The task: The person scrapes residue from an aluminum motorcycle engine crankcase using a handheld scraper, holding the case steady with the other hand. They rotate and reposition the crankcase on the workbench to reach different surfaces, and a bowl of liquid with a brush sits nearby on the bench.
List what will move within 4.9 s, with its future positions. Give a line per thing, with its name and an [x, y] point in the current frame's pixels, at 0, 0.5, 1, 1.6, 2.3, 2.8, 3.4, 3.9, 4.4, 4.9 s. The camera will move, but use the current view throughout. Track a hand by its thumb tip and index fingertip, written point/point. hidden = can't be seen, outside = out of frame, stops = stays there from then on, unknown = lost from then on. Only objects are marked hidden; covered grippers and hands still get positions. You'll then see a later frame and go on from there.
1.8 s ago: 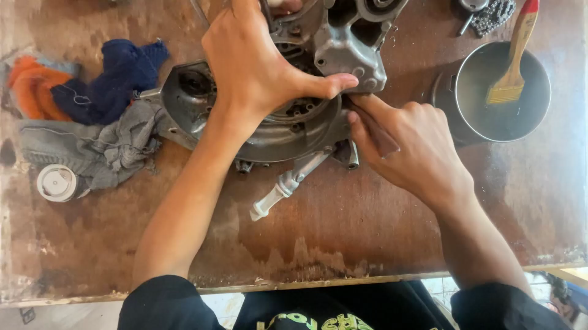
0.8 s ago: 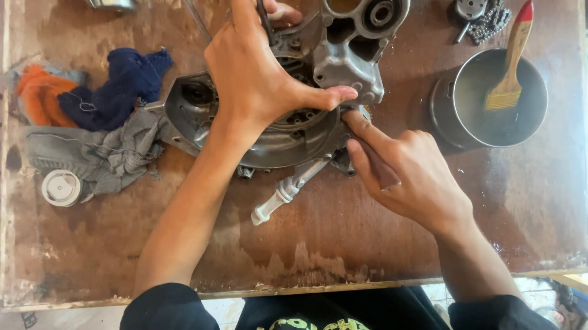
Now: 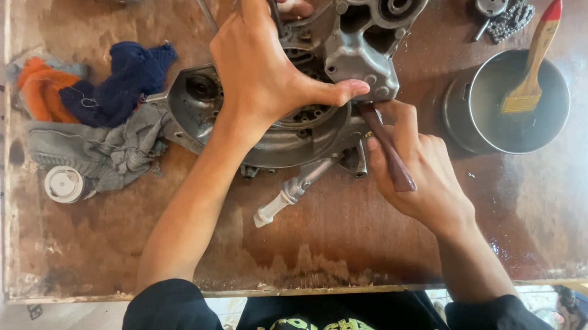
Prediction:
aluminum engine crankcase: [301, 103] [300, 102] [298, 106] [293, 107] [295, 106] [298, 111] [296, 112] [297, 113] [297, 129] [288, 131]
brown tapered scraper: [388, 148] [378, 154] [375, 160] [363, 146] [378, 164] [370, 158] [376, 156] [368, 154] [471, 228] [415, 152]
left hand: [360, 86]/outside [358, 80]/[282, 3] [362, 91]/outside [359, 96]/outside [359, 97]/[271, 4] [363, 94]/[276, 14] [362, 99]/[278, 19] [358, 96]/[276, 11] [359, 107]/[283, 15] [349, 110]/[272, 29]
right hand: [371, 141]/[383, 110] [364, 134]/[360, 104] [365, 144]/[363, 115] [354, 128]/[366, 125] [361, 148]/[359, 117] [359, 145]/[360, 123] [359, 141]/[365, 130] [354, 139]/[357, 128] [435, 207]/[430, 191] [391, 146]/[391, 119]

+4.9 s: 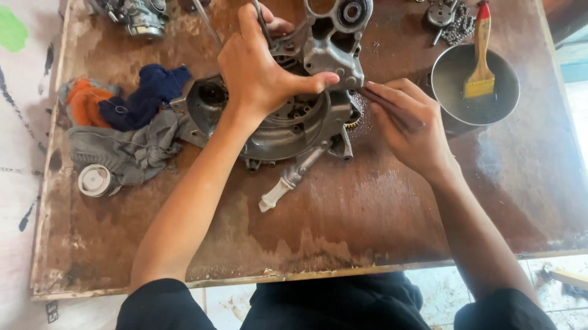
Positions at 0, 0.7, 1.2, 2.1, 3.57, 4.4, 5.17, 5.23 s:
aluminum engine crankcase: [287, 103] [292, 94] [293, 91] [308, 89] [292, 95] [283, 91] [295, 81] [296, 80]
brown tapered scraper: [392, 108] [422, 111] [483, 103] [515, 94] [472, 102] [471, 100] [391, 153] [384, 148]
left hand: [333, 81]/[268, 24] [333, 68]/[273, 17] [331, 60]/[279, 16] [336, 67]/[287, 22] [341, 55]/[292, 22] [341, 38]/[312, 39] unknown
right hand: [373, 108]/[367, 83] [401, 111]/[392, 102] [478, 107]/[481, 107] [502, 99]/[508, 91] [454, 103]/[458, 98] [451, 102]/[457, 90] [381, 152]/[383, 140] [383, 152]/[383, 139]

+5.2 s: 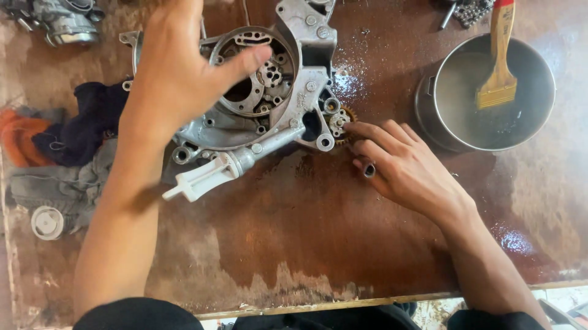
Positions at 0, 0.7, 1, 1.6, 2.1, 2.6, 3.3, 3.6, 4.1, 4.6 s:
aluminum engine crankcase: [248, 93] [248, 93] [248, 93] [248, 93] [237, 103] [236, 127] [223, 105] [234, 94] [227, 89] [219, 89]
brown tapered scraper: [366, 165] [362, 46] [344, 45] [349, 22] [284, 31] [285, 43] [505, 75] [514, 114] [370, 124] [318, 121]
right hand: [364, 168]/[364, 153] [347, 68]/[351, 50] [328, 64]/[330, 51] [325, 42]/[336, 24] [270, 41]/[282, 25] [271, 52]/[281, 37] [467, 106]/[493, 87] [501, 132]/[525, 109] [358, 133]/[359, 110] [320, 138]/[302, 120]

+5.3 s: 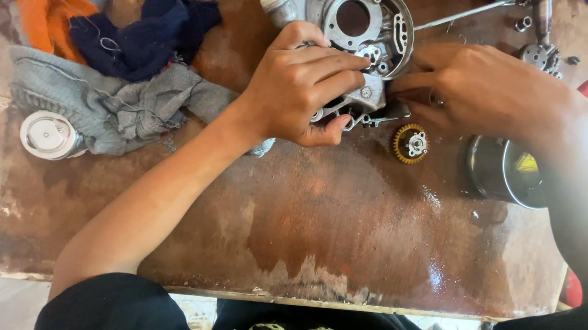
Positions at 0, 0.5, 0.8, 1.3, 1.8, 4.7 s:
aluminum engine crankcase: [354, 41] [355, 38] [353, 37] [376, 38] [358, 41] [356, 36]
brown tapered scraper: [416, 95] [411, 106] [411, 102] [466, 93] [487, 109] [400, 84]
left hand: [341, 117]/[349, 85] [341, 115]/[350, 84] [340, 114]/[349, 84] [338, 111]/[334, 36] outside [400, 30]/outside
right hand: [408, 116]/[395, 96] [412, 122]/[394, 102] [416, 115]/[399, 102] [453, 103]/[456, 74] [470, 110]/[463, 94] [392, 99]/[386, 82]

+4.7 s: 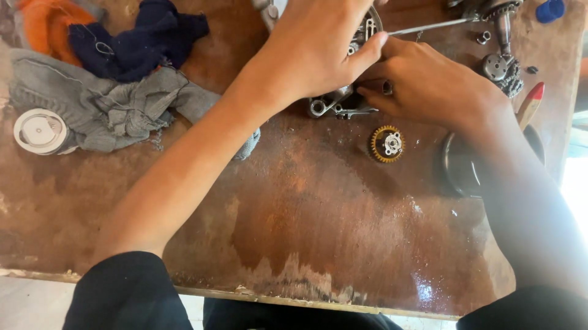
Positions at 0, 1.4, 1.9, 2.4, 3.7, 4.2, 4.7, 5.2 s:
brown tapered scraper: [375, 86] [386, 82] [386, 85] [383, 92] [382, 88] [388, 77] [396, 86] [380, 84]
left hand: [373, 36]/[369, 9] [355, 44]/[360, 22] [354, 42]/[359, 19] [352, 44]/[356, 22] [359, 52]/[355, 25] stops
right hand: [369, 100]/[363, 85] [375, 98]/[370, 86] [375, 98]/[369, 85] [368, 107]/[368, 96] [375, 104]/[367, 91] [378, 96]/[373, 81] [390, 100]/[366, 80] [371, 96]/[368, 86]

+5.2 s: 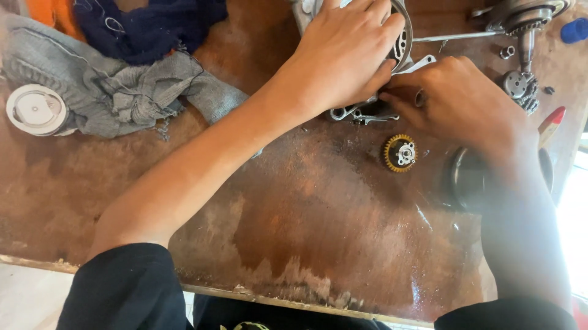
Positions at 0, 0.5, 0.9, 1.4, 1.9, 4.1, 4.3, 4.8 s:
aluminum engine crankcase: [356, 46] [359, 44] [364, 42] [370, 42] [365, 44] [358, 50] [358, 48] [354, 46]
brown tapered scraper: [404, 94] [410, 90] [414, 111] [406, 111] [411, 105] [551, 135] [492, 100] [413, 76]
left hand: [386, 56]/[388, 27] [387, 57]/[390, 25] [390, 57]/[391, 29] [398, 62]/[395, 34] [397, 56]/[396, 28] [394, 63]/[385, 29] [394, 61]/[386, 30] [389, 54]/[386, 25]
right hand: [394, 105]/[391, 94] [394, 104]/[390, 94] [397, 115]/[391, 101] [407, 115]/[389, 107] [404, 120]/[394, 105] [537, 136]/[535, 125] [451, 102]/[457, 90] [392, 85]/[401, 70]

